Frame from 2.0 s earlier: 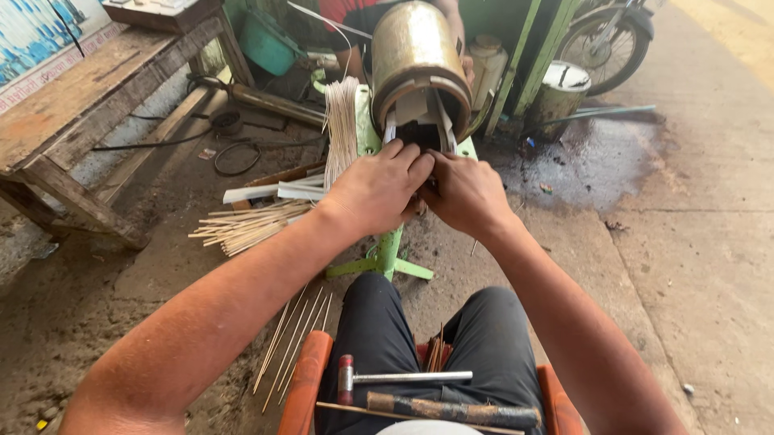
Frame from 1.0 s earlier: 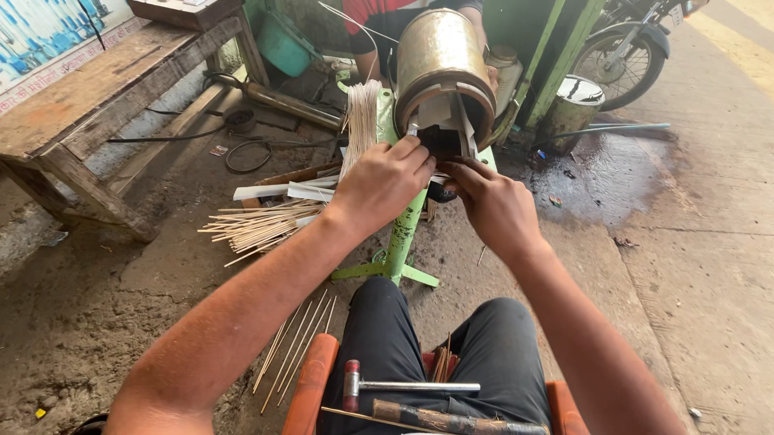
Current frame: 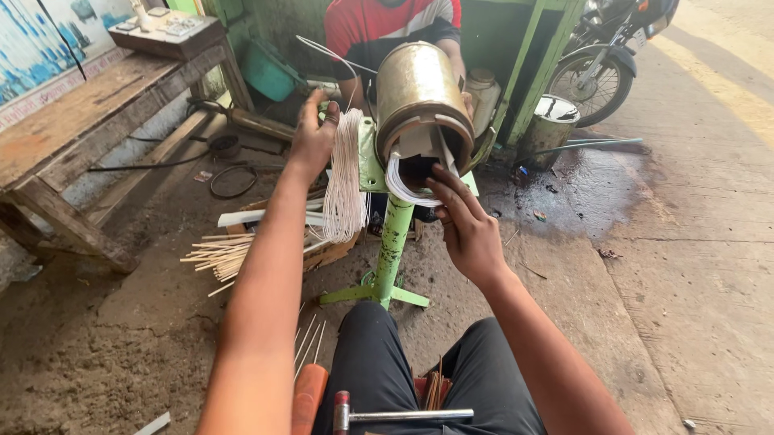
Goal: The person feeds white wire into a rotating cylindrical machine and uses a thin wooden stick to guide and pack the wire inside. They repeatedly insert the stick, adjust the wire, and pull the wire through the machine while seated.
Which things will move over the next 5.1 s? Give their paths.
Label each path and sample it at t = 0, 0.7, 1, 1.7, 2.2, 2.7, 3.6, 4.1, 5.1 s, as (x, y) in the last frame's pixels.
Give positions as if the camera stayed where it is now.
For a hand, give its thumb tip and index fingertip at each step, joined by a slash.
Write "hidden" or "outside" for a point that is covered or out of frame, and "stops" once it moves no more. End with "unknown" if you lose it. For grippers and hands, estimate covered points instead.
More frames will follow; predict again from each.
hank of white wire: (346, 175) (404, 275) (493, 254) (467, 221) stops
left hand: (333, 101)/(321, 87) (491, 305)/(486, 242) (431, 287)/(436, 275) (407, 199)/(401, 176) (401, 199)/(403, 192) (396, 201)/(406, 188) (403, 226)/(416, 193) (410, 221)/(418, 191) (410, 222)/(417, 191)
right hand: (441, 210)/(432, 185) (524, 211)/(523, 194) (488, 203)/(469, 179) (437, 203)/(433, 178) (437, 200)/(433, 194) (421, 206)/(430, 194) (431, 304)/(444, 301) (440, 347)/(439, 337) (444, 343)/(444, 333)

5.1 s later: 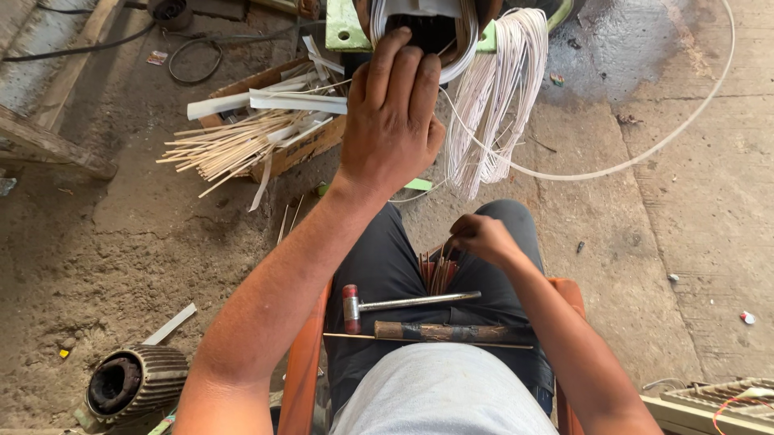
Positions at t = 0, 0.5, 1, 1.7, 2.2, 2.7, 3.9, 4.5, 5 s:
brass-colored metal motor cylinder: (426, 10) (426, 10) (426, 10) outside outside outside outside outside outside
thin brown wooden stick: (445, 256) (522, 223) (592, 230) (479, 56) (456, 45) (508, 62) (470, 33) (451, 23) (417, 38)
left hand: (421, 106)/(431, 59) (453, 156)/(456, 123) (479, 166)/(486, 118) (469, 45)/(446, 28) (470, 62)/(442, 36) (459, 79)/(447, 46) (410, 62)/(404, 41) (397, 58)/(406, 42) (405, 50)/(401, 31)
right hand: (454, 242)/(453, 231) (600, 219)/(613, 206) (684, 277)/(693, 273) (533, 111)/(541, 124) (491, 95)/(482, 91) (549, 112)/(554, 109) (496, 75)/(511, 73) (472, 35)/(487, 41) (422, 58)/(431, 55)

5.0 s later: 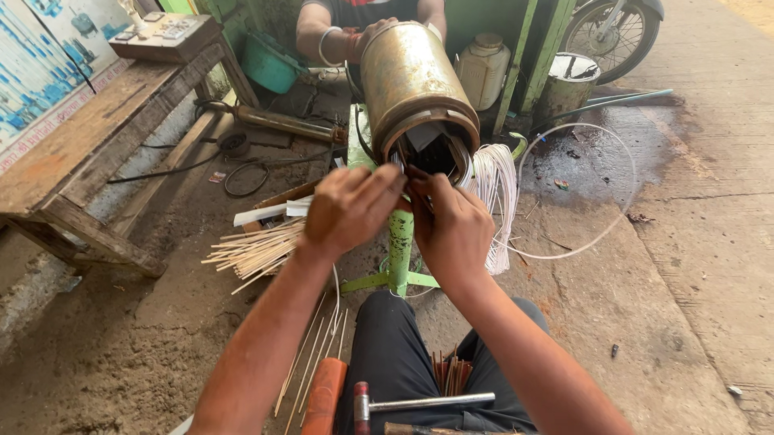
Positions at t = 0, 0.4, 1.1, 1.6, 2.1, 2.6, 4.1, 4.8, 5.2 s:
thin brown wooden stick: hidden hidden hidden hidden hidden hidden (481, 209) (455, 164) (460, 170)
left hand: (404, 185)/(400, 172) (434, 96)/(416, 86) (446, 57)/(461, 86) (446, 54)/(462, 86) (436, 73)/(461, 80) (404, 258)/(405, 244) (484, 204)/(443, 168) (473, 185)/(452, 161) (472, 190)/(450, 167)
right hand: (416, 192)/(422, 189) (419, 224)/(425, 216) (401, 175)/(405, 167) (408, 152)/(417, 146) (404, 170)/(414, 164) (468, 348)/(463, 341) (533, 265)/(546, 276) (498, 198)/(481, 188) (496, 187)/(498, 190)

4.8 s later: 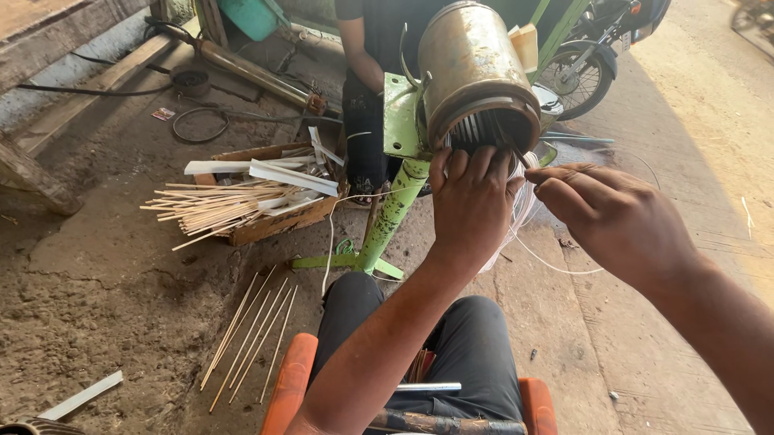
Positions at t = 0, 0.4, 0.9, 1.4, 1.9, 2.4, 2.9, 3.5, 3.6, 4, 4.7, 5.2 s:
brass-colored metal motor cylinder: (478, 75) (478, 75) (478, 75) (478, 75) (478, 75) (478, 75) (478, 75) (478, 75) (478, 75) (483, 94) (489, 86) (497, 82)
left hand: (521, 181)/(505, 154) (514, 186)/(498, 160) (510, 188)/(499, 160) (505, 181)/(493, 148) (508, 205)/(488, 167) (507, 208)/(491, 170) (500, 201)/(492, 172) (497, 203)/(499, 172) (502, 200)/(498, 171) (481, 209)/(486, 177) (480, 199)/(488, 182) (487, 218)/(490, 175)
right hand: (555, 197)/(543, 185) (558, 187)/(563, 190) (539, 207)/(535, 198) (513, 199)/(503, 189) (515, 165)/(496, 152) (518, 161)/(505, 148) (520, 159)/(510, 151) (514, 154)/(516, 151) (512, 147)/(517, 146) (512, 198)/(501, 177) (498, 192)/(497, 180) (506, 194)/(508, 169)

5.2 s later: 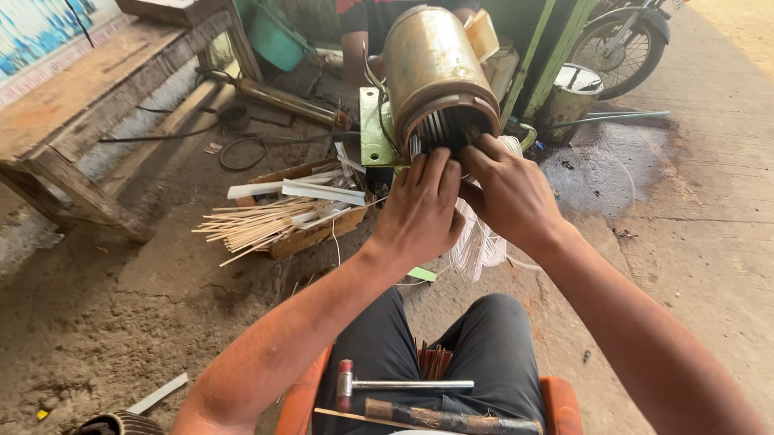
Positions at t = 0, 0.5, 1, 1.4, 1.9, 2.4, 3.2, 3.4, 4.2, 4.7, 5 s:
left hand: (453, 211)/(449, 167) (434, 188)/(429, 165) (444, 198)/(446, 165) (425, 182)/(437, 170) (444, 190)/(447, 166) (458, 271)/(460, 248) (435, 310)/(437, 291) (454, 256)/(457, 225) (487, 201)/(468, 165) stops
right hand: (463, 185)/(462, 159) (462, 177)/(461, 155) (458, 193)/(461, 159) (451, 201)/(461, 162) (445, 215)/(465, 164) (554, 184)/(540, 169) (648, 151)/(655, 133) (711, 126)/outside (478, 123)/(499, 121) (478, 121)/(503, 119) (481, 124)/(509, 121)

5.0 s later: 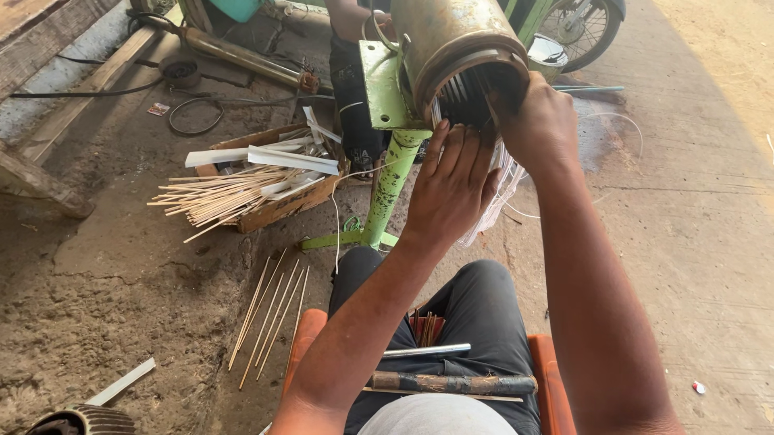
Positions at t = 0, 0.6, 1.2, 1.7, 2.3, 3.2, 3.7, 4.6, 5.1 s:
brass-colored metal motor cylinder: (460, 42) (459, 40) (469, 40) (485, 34) (445, 45) (494, 47) (466, 34) (458, 37) (474, 38)
left hand: (498, 169)/(484, 129) (498, 172)/(481, 130) (466, 159)/(466, 147) (427, 138)/(424, 119) (373, 44)/(381, 40) (470, 179)/(466, 166) (398, 118)/(416, 100) (335, 57)/(359, 35) (366, 29)/outside
right hand: (492, 93)/(519, 92) (493, 80)/(518, 92) (478, 166)/(485, 151) (470, 202)/(496, 163) (528, 329)/(542, 321) (512, 216)/(536, 194) (427, 167)/(432, 124) (550, 97)/(562, 64) (451, 171)/(486, 104)

